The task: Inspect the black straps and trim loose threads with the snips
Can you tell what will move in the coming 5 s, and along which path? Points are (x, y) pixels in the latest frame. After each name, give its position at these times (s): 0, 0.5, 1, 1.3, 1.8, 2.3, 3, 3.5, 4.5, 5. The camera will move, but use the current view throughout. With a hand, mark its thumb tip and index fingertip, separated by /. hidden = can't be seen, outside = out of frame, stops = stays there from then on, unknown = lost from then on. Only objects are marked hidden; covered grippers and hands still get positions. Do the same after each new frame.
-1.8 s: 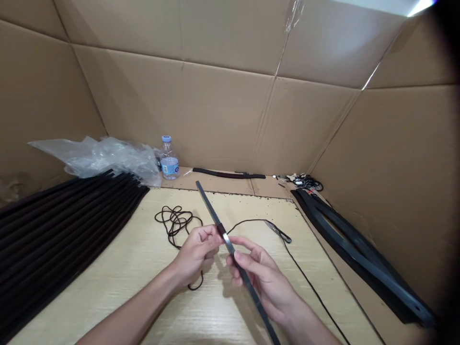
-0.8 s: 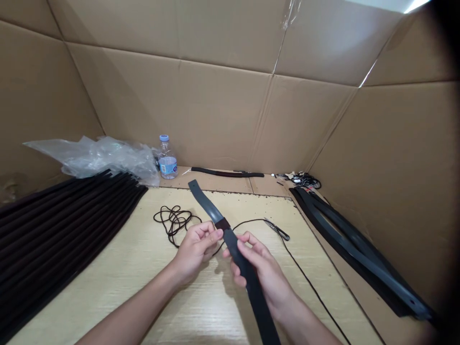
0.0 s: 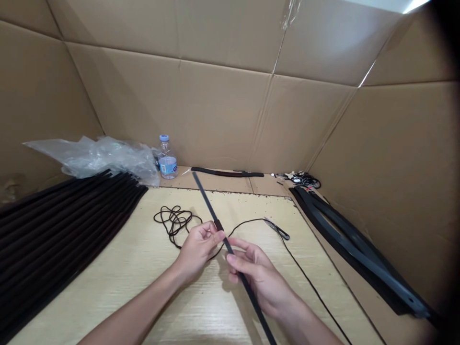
left hand: (224, 229)/(214, 240) (222, 228)/(212, 240) (222, 227)/(209, 240) (225, 234)/(215, 245) (232, 237)/(219, 253) (230, 245)/(225, 247) (231, 243)/(224, 254) (229, 236)/(226, 242) (221, 232)/(222, 235) (223, 232)/(224, 235)
right hand: (230, 256)/(229, 241) (235, 244)/(233, 241) (235, 245)/(230, 238) (229, 263)/(238, 251) (239, 234)/(236, 253) (232, 264)/(231, 252) (238, 238)/(231, 254) (228, 259)/(233, 241) unknown

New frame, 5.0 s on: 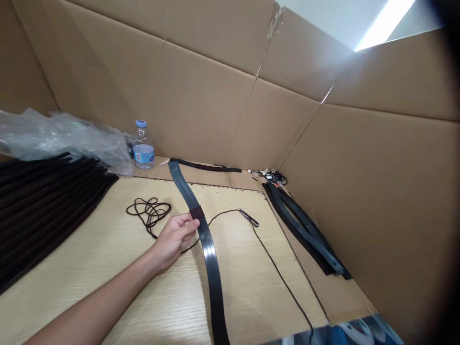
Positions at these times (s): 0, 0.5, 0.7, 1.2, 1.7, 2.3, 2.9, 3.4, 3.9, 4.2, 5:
black strap: (208, 246) (208, 243) (205, 241) (210, 240) (211, 239) (209, 241) (208, 226) (211, 233) (211, 235) (212, 237) (212, 241)
dark brown cord: (151, 214) (150, 215) (150, 215) (154, 212) (154, 212) (154, 215) (149, 221) stops
left hand: (201, 221)/(202, 224) (201, 222)/(202, 224) (203, 223)/(204, 225) (207, 222)/(205, 233) (199, 215)/(194, 228) (204, 223)/(207, 230) (198, 201)/(190, 210) (193, 205)/(188, 216) (199, 213)/(189, 223) (198, 211)/(193, 220) (197, 212)/(187, 225)

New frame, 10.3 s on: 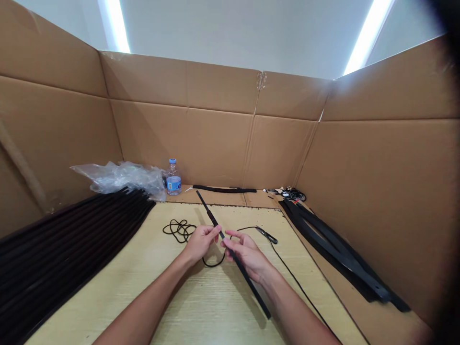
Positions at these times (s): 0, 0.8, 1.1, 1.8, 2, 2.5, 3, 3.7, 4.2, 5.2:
black strap: (230, 249) (230, 248) (230, 250) (230, 248) (227, 248) (228, 246) (230, 245) (227, 236) (230, 240) (234, 243)
dark brown cord: (182, 231) (183, 233) (184, 232) (184, 232) (184, 233) (184, 234) (185, 236) (186, 238) (189, 239) (190, 242)
left hand: (222, 227)/(216, 242) (221, 225)/(213, 241) (221, 227)/(213, 242) (220, 226)/(213, 241) (220, 226)/(213, 242) (221, 228)/(214, 242) (221, 229)/(216, 242) (222, 227)/(219, 239) (229, 230)/(227, 237) (232, 230)/(230, 243)
right hand: (225, 239)/(225, 235) (226, 234)/(224, 234) (224, 240)/(223, 247) (224, 237)/(227, 237) (225, 234)/(221, 238) (226, 236)/(231, 241) (226, 237)/(229, 237) (226, 237)/(228, 234) (229, 232)/(232, 238) (229, 229)/(228, 239)

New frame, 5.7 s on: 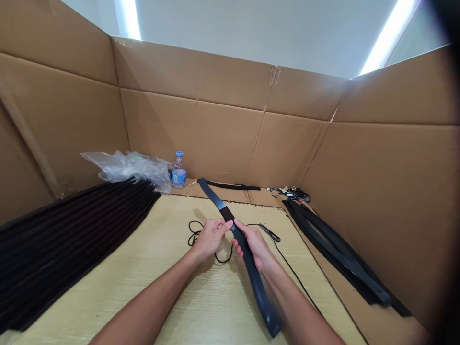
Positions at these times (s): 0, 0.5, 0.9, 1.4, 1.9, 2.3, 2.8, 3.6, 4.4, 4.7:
black strap: (241, 241) (236, 242) (230, 237) stops
dark brown cord: (196, 235) (211, 251) (207, 248) (206, 249) (209, 244) (210, 244) (212, 244) (212, 249) stops
left hand: (233, 221)/(231, 233) (229, 220)/(220, 229) (223, 220)/(214, 225) (223, 220)/(213, 226) (221, 217)/(213, 223) (220, 215)/(210, 223) (223, 217)/(214, 223) stops
right hand: (235, 220)/(233, 236) (233, 236)/(231, 229) (233, 234)/(231, 230) (227, 240)/(224, 231) (230, 230)/(225, 225) (227, 240)/(230, 231) (225, 239)/(227, 230) (226, 240)/(233, 233) (233, 228)/(233, 230) (230, 232)/(224, 238)

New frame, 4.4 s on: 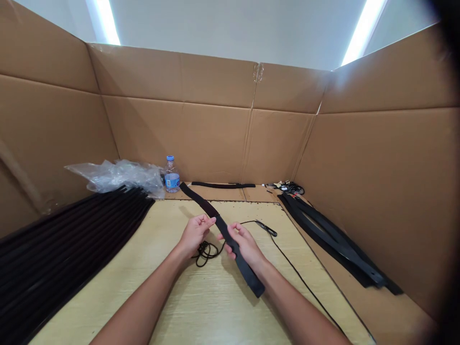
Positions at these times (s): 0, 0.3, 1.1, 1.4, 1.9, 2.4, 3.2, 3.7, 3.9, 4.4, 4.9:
right hand: (227, 229)/(228, 231) (224, 233)/(219, 239) (226, 238)/(226, 229) (220, 258)/(221, 240) (222, 241)/(222, 238) (222, 239)/(223, 231) (223, 237)/(226, 232) (223, 237)/(225, 232) (224, 235)/(224, 229) (219, 252)/(227, 236) (221, 243)/(219, 234)

